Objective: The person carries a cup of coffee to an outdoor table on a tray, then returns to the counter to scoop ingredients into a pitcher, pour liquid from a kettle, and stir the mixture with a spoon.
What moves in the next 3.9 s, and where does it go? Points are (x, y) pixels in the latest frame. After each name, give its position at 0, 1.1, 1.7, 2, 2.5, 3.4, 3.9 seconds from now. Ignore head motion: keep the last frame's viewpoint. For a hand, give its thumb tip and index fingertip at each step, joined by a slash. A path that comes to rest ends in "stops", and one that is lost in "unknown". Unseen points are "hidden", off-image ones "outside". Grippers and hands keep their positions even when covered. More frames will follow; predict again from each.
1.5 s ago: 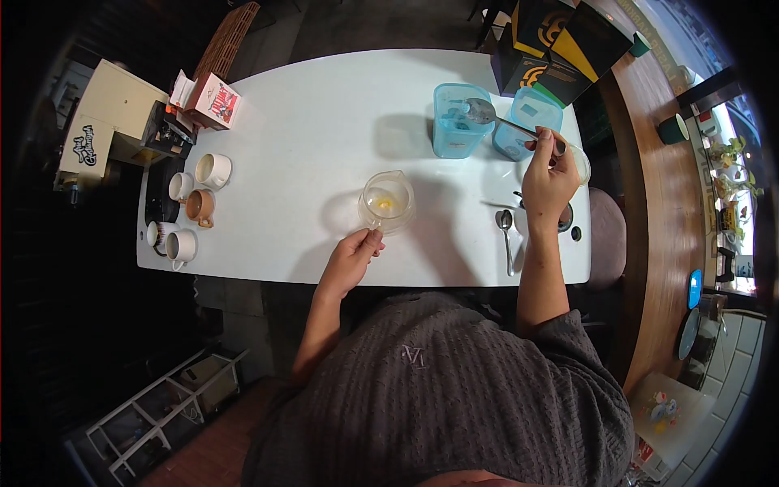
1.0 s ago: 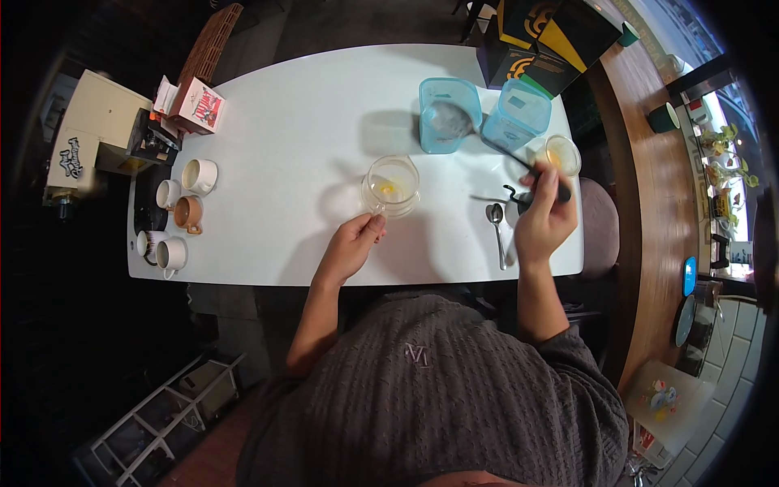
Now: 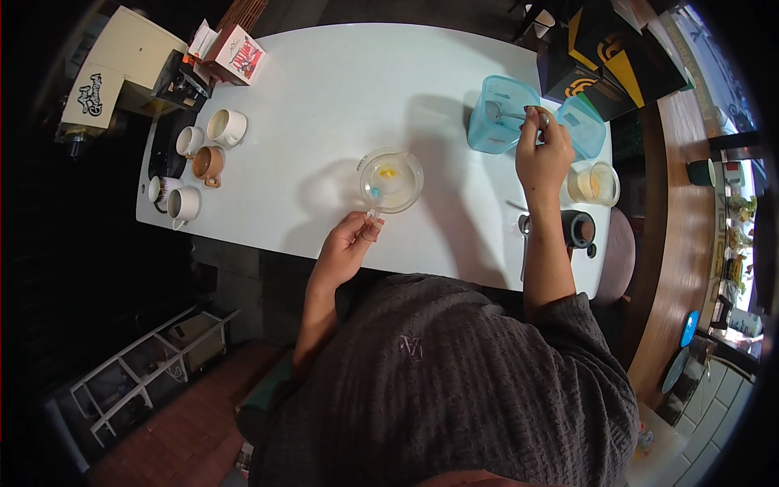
clear glass pitcher: (391, 180) (396, 178) (424, 170) (463, 174) (494, 191) (494, 189) (504, 194)
long metal serving spoon: (515, 117) (546, 118) (563, 146) (565, 184) (638, 216) (644, 219) (631, 213)
left hand: (377, 226)/(381, 227) (380, 214)/(385, 225) (411, 203)/(410, 221) (446, 203)/(444, 217) (477, 215)/(467, 230) (476, 210)/(467, 228) (483, 213)/(471, 232)
right hand: (531, 113)/(530, 109) (579, 126)/(572, 125) (606, 182)/(598, 169) (580, 261)/(579, 253) (646, 226)/(644, 221) (657, 235)/(650, 230) (640, 219)/(635, 215)

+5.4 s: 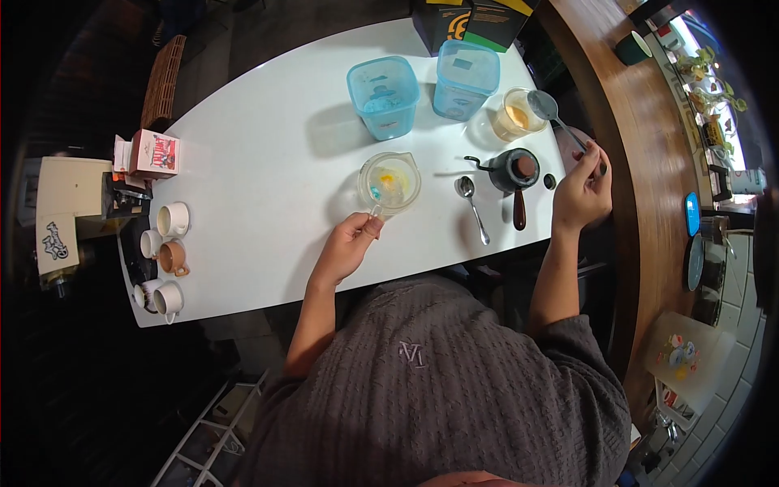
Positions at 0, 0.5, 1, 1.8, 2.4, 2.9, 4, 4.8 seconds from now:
clear glass pitcher: (389, 183) (384, 195) (384, 195) (400, 194) (396, 190) (405, 192) (391, 202) (394, 194)
long metal serving spoon: (565, 128) (545, 131) stops
black gooseneck kettle: (515, 169) (515, 169) (514, 170) (499, 158) (479, 151) (474, 152) (480, 152) (473, 152)
right hand: (593, 149)/(590, 144) (567, 133)/(565, 133) (521, 193)/(514, 202) (508, 188)/(497, 199) (487, 187)/(485, 187) (482, 186)/(481, 187) (487, 189)/(485, 195) (481, 189)/(480, 189)

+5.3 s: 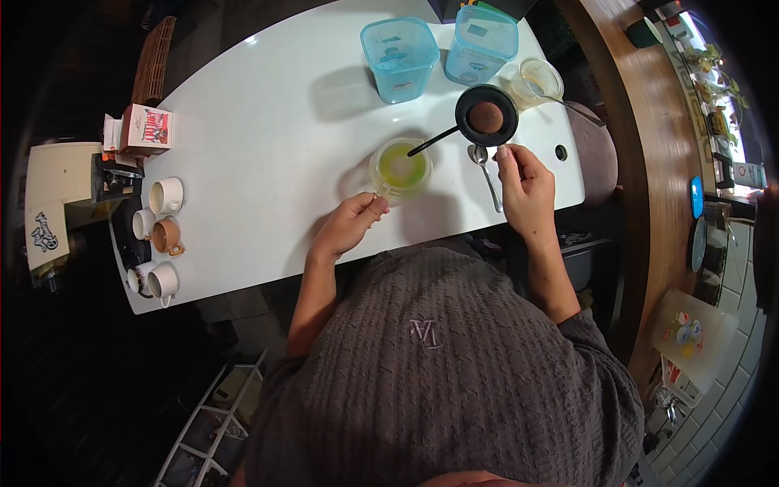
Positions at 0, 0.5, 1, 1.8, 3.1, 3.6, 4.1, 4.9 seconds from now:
clear glass pitcher: (400, 167) (411, 165) (413, 163) (410, 165) (433, 158) stops
black gooseneck kettle: (486, 116) (489, 118) (487, 116) (499, 118) (542, 143) (542, 138) stops
small metal spoon: (486, 174) (486, 174) (486, 174) (486, 174) (486, 174) (486, 174) (486, 174) (524, 180)
left hand: (380, 198)/(388, 211) (390, 193)/(398, 207) (392, 190)/(399, 204) (391, 192)/(398, 206) (417, 185)/(421, 199) (419, 183)/(425, 198) (419, 184)/(418, 202) (388, 192)/(389, 190)
right hand: (501, 151)/(498, 152) (503, 151)/(499, 154) (501, 150)/(498, 153) (512, 153)/(508, 154) (552, 162)/(536, 172) (549, 154)/(533, 166) (540, 191)/(544, 191) (541, 182)/(538, 181)

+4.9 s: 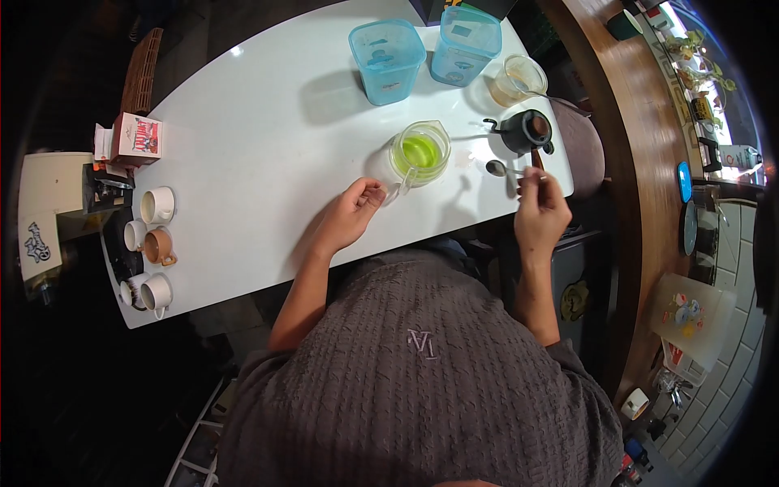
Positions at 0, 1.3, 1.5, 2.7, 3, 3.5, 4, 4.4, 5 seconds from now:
small metal spoon: (514, 172) (426, 135) (420, 142) (412, 144) (428, 138) (418, 137) (416, 147) (419, 149) (423, 150)
left hand: (380, 190)/(381, 189) (409, 192)/(403, 188) stops
right hand: (531, 171)/(527, 171) (434, 137)/(431, 132) (431, 143)/(426, 138) (431, 147)/(424, 142) (441, 138)/(433, 134) (437, 140)/(428, 134) (434, 143)/(426, 138) (436, 142)/(431, 137) (433, 136)/(429, 130)

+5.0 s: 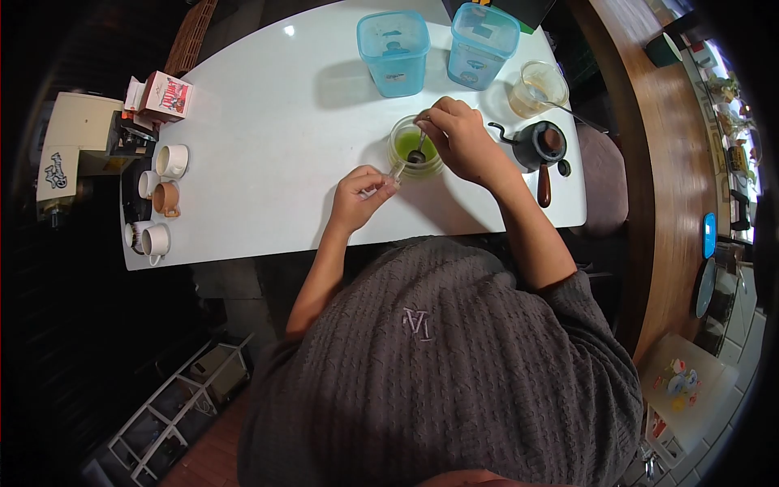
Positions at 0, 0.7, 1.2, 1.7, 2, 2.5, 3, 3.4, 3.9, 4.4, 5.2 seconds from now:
long metal serving spoon: (570, 112) (570, 112) (559, 106) (570, 108) (585, 109) (522, 130) (488, 157) (471, 45) (413, 49) (407, 49) (415, 38)
right hand: (426, 131)/(422, 124) (512, 107)/(520, 100) (590, 111)/(584, 108) (609, 121)/(596, 118) (633, 134)/(617, 127) (602, 161)/(579, 150) (550, 200)/(533, 185) (534, 64)/(520, 53) (420, 26)/(421, 33) (413, 24)/(415, 27) (437, 10)/(435, 20)

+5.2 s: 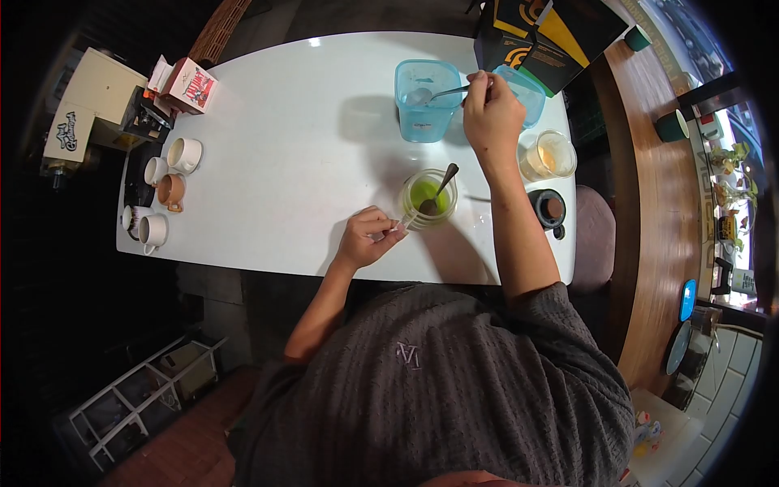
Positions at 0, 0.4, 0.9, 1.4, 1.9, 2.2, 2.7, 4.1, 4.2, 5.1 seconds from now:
long metal serving spoon: (448, 91) (485, 89) (506, 186) (520, 117) (440, 95) (435, 94) (459, 94) (458, 112) (454, 112) (451, 103)
right hand: (478, 75)/(473, 82) (546, 90)/(528, 88) (580, 219)/(562, 206) (583, 167)/(578, 147) (450, 76)/(453, 79) (445, 77)/(447, 79) (497, 79)/(488, 84) (455, 91)/(460, 94) (449, 91)/(457, 96) (543, 237)/(525, 242)

